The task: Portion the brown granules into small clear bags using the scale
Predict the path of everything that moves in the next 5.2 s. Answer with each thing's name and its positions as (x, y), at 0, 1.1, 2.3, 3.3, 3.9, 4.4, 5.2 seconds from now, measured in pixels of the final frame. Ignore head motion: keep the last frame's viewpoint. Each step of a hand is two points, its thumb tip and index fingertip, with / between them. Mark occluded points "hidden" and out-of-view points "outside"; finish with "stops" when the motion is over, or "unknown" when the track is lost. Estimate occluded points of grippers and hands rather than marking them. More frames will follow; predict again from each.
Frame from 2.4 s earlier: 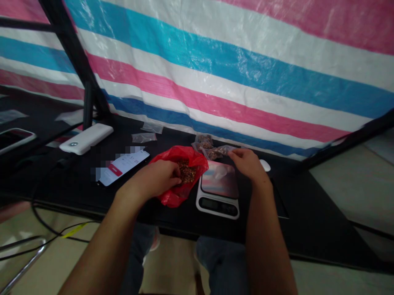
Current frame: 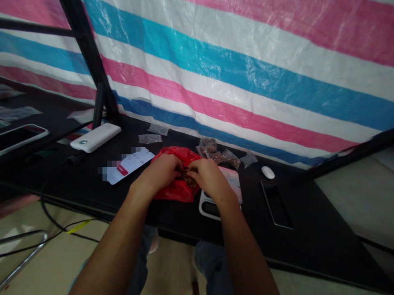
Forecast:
left hand: (177, 174)/(184, 174) (184, 174)/(189, 172) (187, 179)/(188, 175) (187, 175)/(193, 177) (189, 173)/(195, 174) (204, 174)/(208, 176) (228, 177)/(236, 172)
right hand: (189, 174)/(185, 177) (222, 169)/(217, 167) (229, 176)/(224, 176) (228, 170)/(219, 167) (230, 180)/(227, 183) (231, 169)/(225, 172) (238, 168)/(232, 166)

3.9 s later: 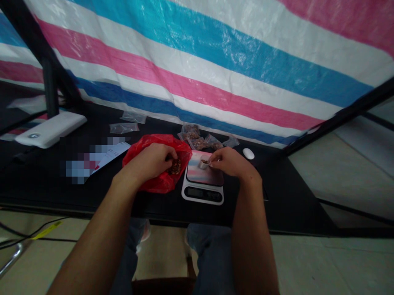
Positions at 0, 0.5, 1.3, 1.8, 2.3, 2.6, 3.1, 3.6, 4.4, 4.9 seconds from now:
left hand: (169, 161)/(177, 161) (184, 159)/(189, 162) (208, 160)/(216, 155) (201, 149)/(215, 149) (149, 146)/(151, 152) (161, 140)/(166, 144) (162, 159)/(171, 160) (158, 163)/(164, 164) (161, 163)/(167, 163) (163, 166)/(169, 165)
right hand: (212, 164)/(209, 167) (211, 153)/(206, 156) (218, 151)/(212, 149) (218, 147)/(212, 148) (174, 169)/(169, 170) (167, 168)/(160, 162) (166, 168)/(161, 166) (170, 161)/(166, 165) (206, 155)/(201, 156) (205, 157)/(201, 158)

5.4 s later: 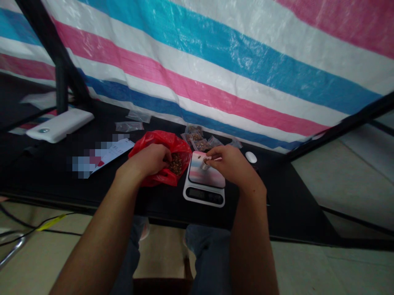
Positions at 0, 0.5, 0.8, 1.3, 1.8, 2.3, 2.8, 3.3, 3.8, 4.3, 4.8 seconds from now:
left hand: (165, 164)/(171, 164) (169, 158)/(173, 160) (170, 159)/(176, 161) (173, 157)/(178, 160) (208, 156)/(213, 161) (207, 159)/(213, 161) (207, 158)/(214, 160) (206, 159)/(218, 158) (205, 160)/(223, 138) (188, 138)/(199, 131) (154, 162)/(161, 140)
right hand: (207, 161)/(204, 161) (214, 147)/(208, 146) (202, 151)/(201, 153) (206, 150)/(201, 150) (220, 155)/(214, 155) (217, 164)/(213, 162) (213, 161)/(211, 161) (214, 162)/(211, 164) (216, 155)/(215, 160) (218, 150)/(211, 151) (172, 167)/(165, 165)

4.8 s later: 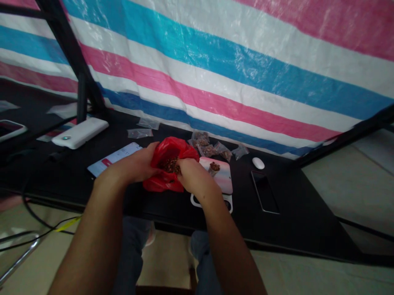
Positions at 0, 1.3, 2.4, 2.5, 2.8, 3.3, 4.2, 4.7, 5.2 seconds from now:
left hand: (163, 168)/(169, 146) (172, 174)/(176, 168) (184, 188)/(188, 194) (184, 187)/(187, 193) (187, 185)/(188, 190) (186, 176)/(189, 179) (197, 168)/(199, 170) (211, 163)/(214, 165) (213, 163)/(218, 159)
right hand: (180, 172)/(173, 171) (179, 176)/(174, 176) (205, 159)/(199, 159) (211, 159)/(205, 160) (218, 163)/(212, 165) (215, 167)/(211, 167) (220, 161)/(209, 158) (221, 157)/(210, 154) (218, 161)/(208, 158)

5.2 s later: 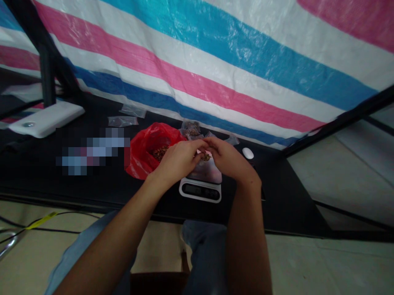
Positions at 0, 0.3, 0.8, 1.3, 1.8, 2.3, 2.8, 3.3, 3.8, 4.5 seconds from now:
left hand: (202, 153)/(208, 149) (192, 152)/(195, 153) (189, 157)/(190, 162) (199, 153)/(203, 153) (199, 152)/(201, 152) (187, 167)/(188, 170) (200, 151)/(203, 153) (201, 149)/(202, 146) (200, 150)/(200, 153) (199, 150)/(202, 149)
right hand: (208, 150)/(197, 147) (216, 150)/(206, 148) (209, 157)/(203, 156) (207, 156)/(200, 157) (211, 154)/(208, 153) (208, 151)/(204, 151) (213, 150)/(208, 150) (213, 176)/(210, 181) (213, 173)/(216, 181) (211, 152)/(207, 156)

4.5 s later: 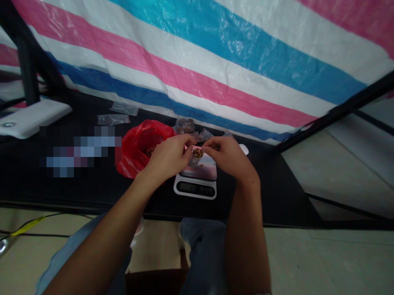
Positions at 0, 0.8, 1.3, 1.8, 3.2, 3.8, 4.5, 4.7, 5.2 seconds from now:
small empty clear bag: hidden hidden hidden hidden (196, 132) (177, 149) (182, 154) stops
left hand: (192, 147)/(195, 146) (190, 146)/(193, 148) (188, 146)/(190, 148) (189, 147)/(191, 149) (201, 142)/(196, 122) (185, 153)/(181, 145) (186, 162)/(185, 152) stops
right hand: (204, 148)/(201, 153) (209, 160)/(207, 166) (208, 165)/(207, 172) (199, 152)/(198, 156) (203, 136)/(202, 137) (207, 159)/(201, 150) (198, 159)/(193, 149) (196, 160)/(190, 148) (194, 159)/(190, 149)

